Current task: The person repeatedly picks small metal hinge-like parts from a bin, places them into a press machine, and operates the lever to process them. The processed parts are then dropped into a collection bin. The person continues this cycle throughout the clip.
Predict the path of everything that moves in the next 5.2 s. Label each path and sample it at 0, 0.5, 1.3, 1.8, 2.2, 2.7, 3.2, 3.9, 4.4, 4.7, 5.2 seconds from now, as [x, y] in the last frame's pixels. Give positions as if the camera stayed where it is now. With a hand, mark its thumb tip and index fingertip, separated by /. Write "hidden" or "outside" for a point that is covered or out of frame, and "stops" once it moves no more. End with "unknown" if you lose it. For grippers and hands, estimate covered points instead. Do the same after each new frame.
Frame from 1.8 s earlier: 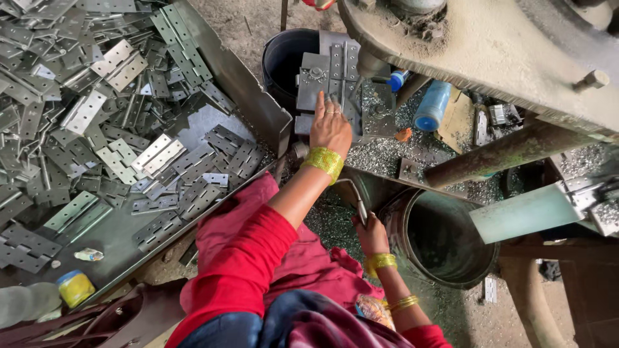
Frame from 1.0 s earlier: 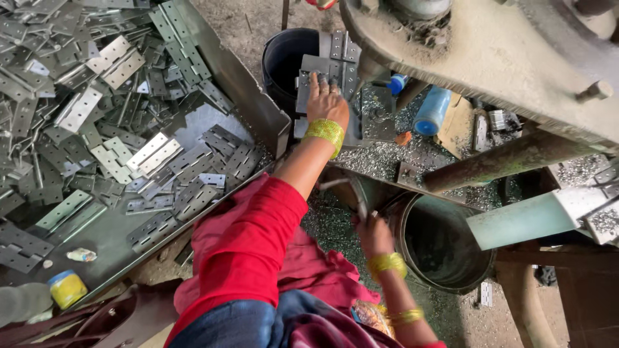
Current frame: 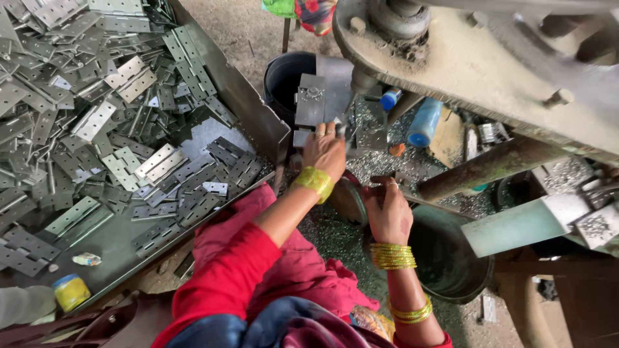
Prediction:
bent metal press lever: [360, 186] [358, 204] [362, 200] [359, 200] [357, 196] [355, 176] [354, 176] [365, 193] [358, 212] [359, 205] [358, 213]
grey steel hinge: [339, 131] [340, 126] [340, 110] [340, 100] [339, 99] [339, 99] [339, 99] [339, 99] [341, 94] [341, 84] [342, 73]
grey steel hinge: hidden hidden hidden hidden hidden [166, 162] [253, 175] [338, 133] [339, 125] [341, 116] [341, 102]
left hand: [340, 143]/[336, 141] [340, 147]/[335, 153] [335, 127]/[332, 125] [338, 125]/[332, 117] [326, 151]/[328, 134] [199, 176]/[187, 166] [253, 168]/[247, 162] [347, 157]/[343, 153] [342, 150]/[337, 150] [340, 141]/[338, 141] [340, 129]/[337, 119]
right hand: [369, 193]/[374, 180] [357, 220]/[370, 214] [360, 220]/[372, 223] [360, 221]/[372, 223] [368, 219]/[376, 214] [381, 171]/[396, 156] [370, 174]/[386, 162] [377, 182]/[388, 174] [355, 230]/[367, 226] [360, 225]/[372, 224] [355, 229]/[365, 229]

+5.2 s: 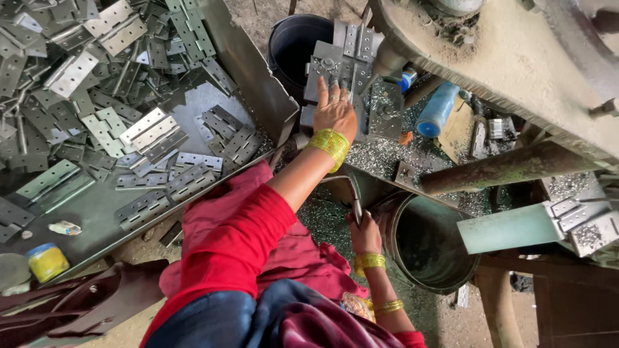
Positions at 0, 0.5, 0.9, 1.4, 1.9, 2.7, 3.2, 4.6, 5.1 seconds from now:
bent metal press lever: [355, 196] [355, 193] [366, 173] [362, 167] [355, 188] [360, 180] [360, 184] [362, 165] [362, 170]
grey steel hinge: [354, 77] [352, 70] [356, 35] [356, 35] [356, 35] hidden hidden hidden hidden
grey steel hinge: hidden hidden [349, 139] [347, 123] [350, 106] [352, 82] [354, 73] stops
grey steel hinge: hidden hidden hidden hidden hidden hidden hidden [336, 127] [348, 107]
left hand: [349, 107]/[345, 95] [351, 98]/[349, 84] [336, 149]/[346, 142] [339, 139]/[335, 137] [348, 124]/[338, 116] [342, 106]/[338, 100] [348, 102]/[342, 89] [319, 145]/[327, 138] [349, 135]/[343, 139]
right hand: [351, 212]/[360, 213] [350, 212]/[358, 212] [380, 171]/[401, 159] [375, 175]/[387, 162] [352, 208]/[369, 201] [358, 204]/[371, 206] [356, 208]/[367, 205] [378, 171]/[390, 163] [360, 193]/[377, 167]

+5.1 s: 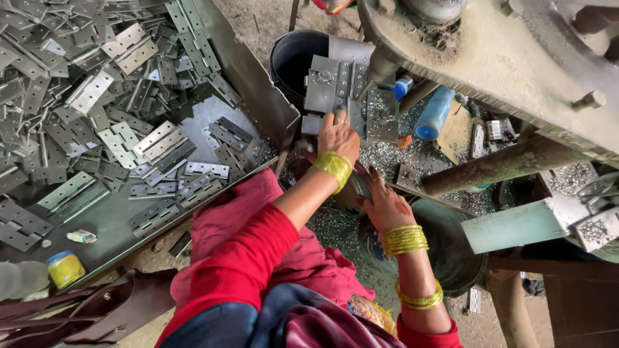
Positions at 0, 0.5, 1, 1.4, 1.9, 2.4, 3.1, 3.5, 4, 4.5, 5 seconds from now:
bent metal press lever: [364, 175] [364, 189] [360, 187] [357, 185] [353, 190] [361, 177] [358, 173] [353, 200] [355, 196] [355, 195] [359, 192]
grey steel hinge: [351, 80] [352, 76] [351, 67] [352, 58] hidden hidden hidden hidden hidden hidden hidden
grey steel hinge: [348, 115] [349, 110] [347, 100] [345, 92] [346, 83] hidden hidden hidden hidden hidden hidden
grey steel hinge: hidden hidden hidden hidden hidden [347, 120] [346, 126] [348, 111] [347, 99] [348, 92] [347, 84]
left hand: [350, 142]/[344, 146] [347, 138]/[341, 137] [344, 130]/[339, 126] [338, 117]/[337, 107] [341, 112]/[338, 98] [333, 141]/[337, 126] [336, 145]/[333, 141] [350, 129]/[339, 124] [343, 125]/[339, 117] [339, 118]/[339, 106] [340, 122]/[342, 106]
right hand: [362, 197]/[379, 171] [363, 208]/[373, 209] [360, 210]/[371, 210] [354, 209]/[366, 210] [353, 210]/[365, 210] [369, 188]/[381, 175] [365, 184]/[372, 173] [347, 218]/[358, 216] [351, 213]/[363, 212] [352, 214]/[363, 214] [356, 215]/[366, 211]

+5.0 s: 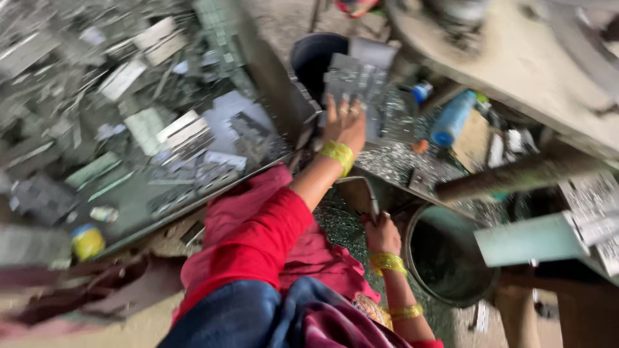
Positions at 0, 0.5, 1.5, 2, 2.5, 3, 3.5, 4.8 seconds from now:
bent metal press lever: [371, 195] [378, 164] [374, 170] [375, 171] [376, 178] [369, 202] [370, 198] [370, 192]
grey steel hinge: [368, 85] [370, 86] [370, 86] [370, 86] [370, 86] [371, 80] [370, 79] [374, 60]
grey steel hinge: hidden [252, 133] [313, 100] [347, 118] [363, 120] [363, 116] [364, 116] [365, 92]
left hand: [357, 123]/[360, 107] [254, 152]/[237, 129] [311, 119]/[329, 108] [338, 141]/[348, 132] [362, 137]/[361, 122] [362, 137]/[356, 125] [366, 138]/[358, 122] [363, 112]/[359, 101]
right hand: [367, 217]/[377, 214] [400, 156]/[414, 147] [386, 180]/[395, 175] [386, 182]/[395, 177] [379, 183]/[389, 177] [366, 218]/[379, 213] [366, 213]/[377, 215] [367, 213]/[380, 214]

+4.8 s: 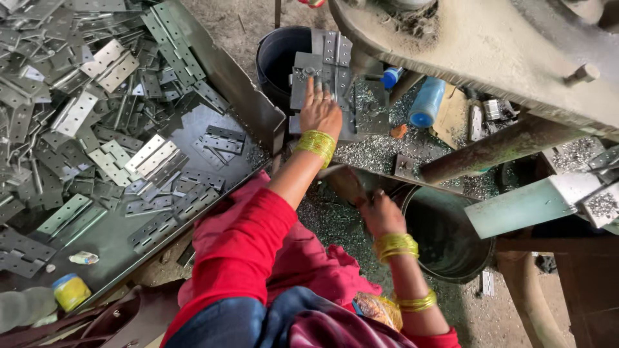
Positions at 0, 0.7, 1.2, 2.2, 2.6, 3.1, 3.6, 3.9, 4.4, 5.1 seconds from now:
bent metal press lever: [357, 184] [357, 187] [366, 173] [356, 190] [356, 188] [358, 183] [358, 179] [354, 191] [353, 192] [360, 183]
grey steel hinge: [337, 50] [335, 35] hidden hidden hidden hidden hidden hidden hidden hidden
grey steel hinge: [335, 84] [337, 71] hidden hidden hidden hidden hidden hidden hidden hidden
grey steel hinge: hidden hidden [369, 98] [335, 111] [333, 95] [337, 87] [337, 89] [337, 87] [336, 87] [336, 78]
left hand: [336, 105]/[330, 94] [333, 102]/[332, 92] [356, 117]/[362, 108] [334, 128]/[331, 127] [335, 113]/[331, 115] [329, 115]/[326, 108] [329, 118]/[324, 109] [325, 120]/[324, 112] [328, 118]/[324, 111] [325, 142]/[330, 123]
right hand: [357, 205]/[370, 204] [354, 206]/[367, 202] [373, 158]/[394, 140] [355, 209]/[366, 207] [356, 206]/[368, 204] [358, 206]/[368, 205] [359, 198]/[373, 194] [355, 209]/[367, 206] [353, 211]/[363, 209] [362, 208]/[375, 206]

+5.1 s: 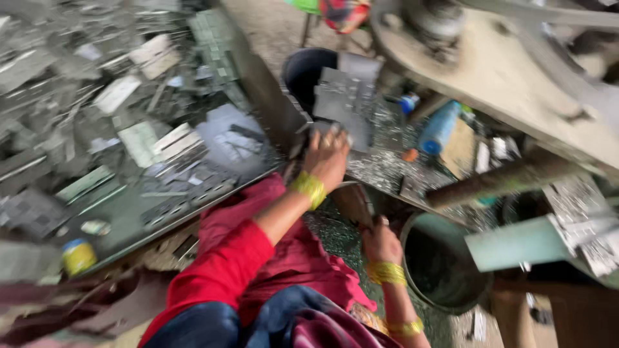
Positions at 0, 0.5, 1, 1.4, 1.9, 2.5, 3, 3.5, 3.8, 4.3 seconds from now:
bent metal press lever: [367, 201] [367, 165] [367, 175] [369, 192] [365, 190] [366, 201] [365, 198] [359, 201] [360, 201] [371, 178]
grey steel hinge: [359, 98] [359, 98] [359, 98] [359, 98] [359, 98] [361, 87] [363, 76] [364, 68] hidden hidden
shiny steel hinge: [178, 143] [177, 142] [204, 141] [347, 126] [357, 130] [357, 120] [359, 106] [362, 97] [361, 95] hidden
left hand: [340, 156]/[347, 139] [178, 140]/[174, 134] [211, 149]/[207, 145] [342, 135]/[341, 119] [356, 147]/[346, 150] [352, 142]/[348, 134] [349, 129]/[347, 122] [351, 121]/[348, 112] [350, 123]/[347, 110] [371, 132]/[374, 127]
right hand: [365, 225]/[378, 225] [389, 170]/[393, 176] [375, 196]/[382, 191] [368, 204]/[379, 195] [359, 204]/[374, 184] [364, 220]/[376, 222] [365, 220]/[376, 220] [358, 225]/[369, 226] [357, 222]/[369, 219] [376, 178]/[391, 163]

